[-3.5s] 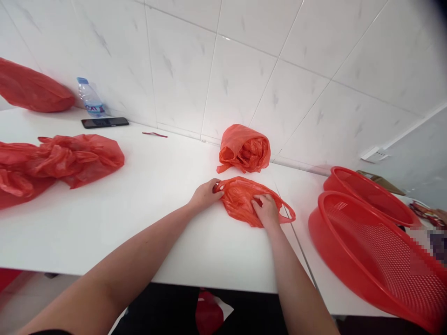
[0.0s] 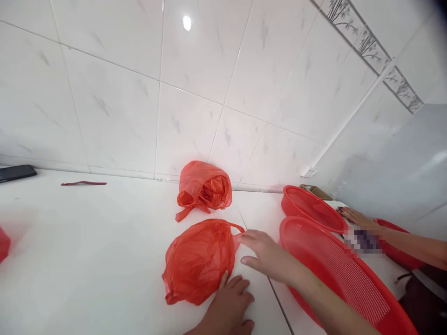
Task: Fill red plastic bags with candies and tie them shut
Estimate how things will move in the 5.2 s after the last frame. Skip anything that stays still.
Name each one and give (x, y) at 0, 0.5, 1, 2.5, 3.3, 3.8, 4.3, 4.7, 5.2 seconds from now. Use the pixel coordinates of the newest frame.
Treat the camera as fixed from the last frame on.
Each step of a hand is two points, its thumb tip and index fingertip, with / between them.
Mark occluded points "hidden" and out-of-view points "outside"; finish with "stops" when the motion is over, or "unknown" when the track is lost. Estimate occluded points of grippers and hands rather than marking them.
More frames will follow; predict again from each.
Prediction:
red plastic bag: (200, 261) (208, 256) (208, 257) (203, 248) (217, 277) (217, 277) (217, 292) (217, 300) (220, 292)
red plastic colander basket: (313, 208) (313, 208) (313, 208) (284, 232) (332, 311) stops
white and yellow snack packet: hidden hidden hidden (290, 256) (290, 256) (312, 328) (312, 283) (232, 288) (219, 310)
left hand: (254, 331)/(255, 305) (245, 312)/(253, 319) (222, 284)/(224, 256) (216, 264)/(208, 239) (207, 306)/(218, 297) (184, 268)/(173, 244) (178, 259)/(169, 249) (181, 265)/(181, 264) (181, 264)/(180, 256)
right hand: (245, 257)/(234, 241) (222, 253)/(224, 237) (227, 256)/(225, 244) (294, 269)/(290, 259) (327, 318)/(321, 290) outside/(309, 308) (306, 288)/(303, 288) (237, 289)/(228, 255) outside

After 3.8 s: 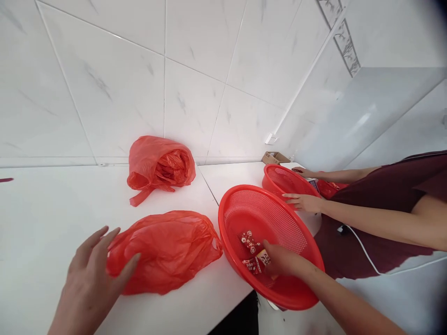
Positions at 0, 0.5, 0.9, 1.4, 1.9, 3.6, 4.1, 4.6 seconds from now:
red plastic bag: (166, 251) (166, 262) (165, 269) (174, 260) (174, 262) (170, 264) stops
white and yellow snack packet: (263, 260) (260, 229) (185, 251) (171, 279) stops
red and gold wrapped candy: hidden (274, 270) (274, 270) (274, 270) (268, 248) (192, 257) stops
dark red candy packet with white lettering: (251, 266) (251, 266) (251, 266) (251, 266) (251, 266) hidden (242, 229) (170, 237)
left hand: (136, 250)/(120, 230) (126, 244)/(118, 236) (129, 248)/(134, 246) (133, 247)/(136, 239) (134, 246)/(135, 238) (134, 248)/(138, 243) stops
right hand: (271, 264)/(264, 246) (257, 234)/(254, 235) (190, 253)/(181, 226) (274, 262)/(280, 260) (272, 255)/(272, 252) unknown

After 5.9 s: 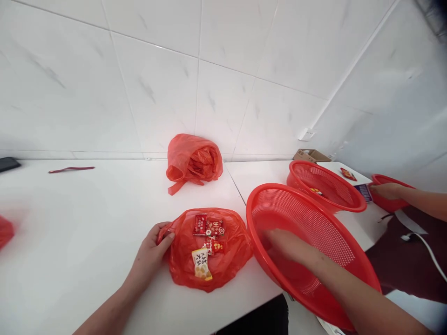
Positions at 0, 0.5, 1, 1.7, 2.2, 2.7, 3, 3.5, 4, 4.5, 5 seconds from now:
red plastic bag: (208, 248) (203, 250) (203, 249) (200, 248) (206, 250) (196, 256) (194, 261) (181, 276) (171, 310) (183, 287) (190, 275)
dark red patterned snack packet: (215, 228) (215, 228) (215, 228) (215, 228) (215, 228) (214, 243) hidden hidden hidden hidden hidden
dark red candy packet with white lettering: (200, 224) (200, 224) (200, 224) (200, 224) (200, 224) (198, 235) hidden hidden hidden hidden hidden
red and gold wrapped candy: hidden hidden (277, 222) (206, 225) (206, 225) hidden hidden hidden hidden hidden hidden
left hand: (176, 230)/(176, 226) (173, 232)/(176, 228) (173, 234)/(176, 229) (174, 234)/(177, 230) (170, 242)/(168, 230) (152, 203)/(151, 192) (134, 177)/(130, 165) (152, 201)/(148, 190) (197, 256)/(213, 234) (198, 246)/(203, 255) (194, 240)/(190, 249)

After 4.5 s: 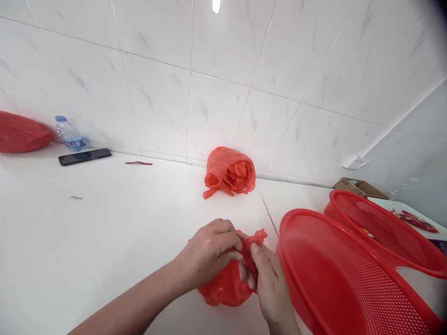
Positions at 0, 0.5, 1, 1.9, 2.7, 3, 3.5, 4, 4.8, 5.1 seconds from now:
red plastic bag: (227, 279) (228, 272) (226, 264) (217, 275) (109, 206) (89, 212) (89, 212) hidden hidden hidden
red plastic bag: hidden hidden hidden hidden hidden hidden hidden (231, 201) (229, 213) (235, 229)
red bag stuffed with spare bags: (230, 171) (230, 171) (230, 171) (230, 171) (230, 171) (230, 171) (230, 171) (230, 171) (230, 180) (228, 180)
left hand: (237, 249)/(241, 259) (233, 242)/(228, 249) (210, 252)/(202, 260) (208, 311)/(216, 232) (100, 208)/(96, 200) (150, 202)/(140, 186) (223, 200)/(231, 185) (225, 213)/(232, 214) (211, 204)/(213, 186) (216, 203)/(216, 189)
right hand: (253, 242)/(236, 251) (247, 250)/(245, 232) (263, 242)/(257, 237) (218, 279)/(230, 242) (219, 282)/(214, 266) (211, 267)/(211, 246) (214, 239)/(218, 224) (230, 217)/(244, 204) (247, 234)/(244, 233) (256, 265)/(259, 253)

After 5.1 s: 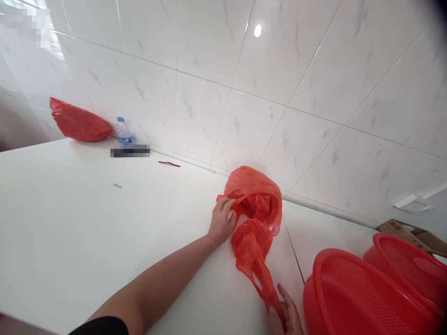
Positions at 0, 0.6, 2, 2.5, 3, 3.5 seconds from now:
red plastic bag: (251, 249) (248, 249) (258, 285) (259, 277) (240, 278) (247, 282)
left hand: (236, 217)/(238, 202) (229, 247)/(240, 243) (257, 283)/(245, 287) (191, 232)/(203, 215) (232, 271)/(232, 262) (224, 281)/(235, 292)
right hand: (273, 301)/(276, 286) (280, 314)/(281, 305) unknown

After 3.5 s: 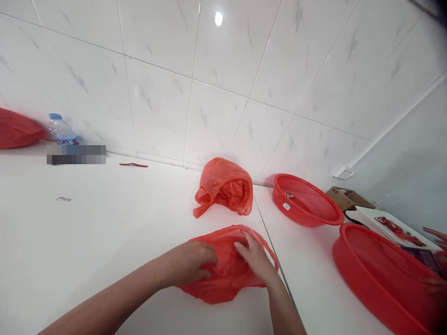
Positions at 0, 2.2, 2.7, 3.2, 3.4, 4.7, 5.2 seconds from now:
red plastic bag: (225, 263) (224, 244) (226, 245) (227, 246) (228, 247) stops
handful of wrapped candies: (288, 200) (288, 200) (302, 233) (321, 276) (311, 257) (229, 246) (229, 246)
left hand: (203, 269)/(214, 275) (195, 243)/(198, 242) (197, 247)/(200, 247) (199, 245)/(200, 245) (200, 248)/(203, 245) (201, 253)/(205, 252) (200, 254)/(205, 250)

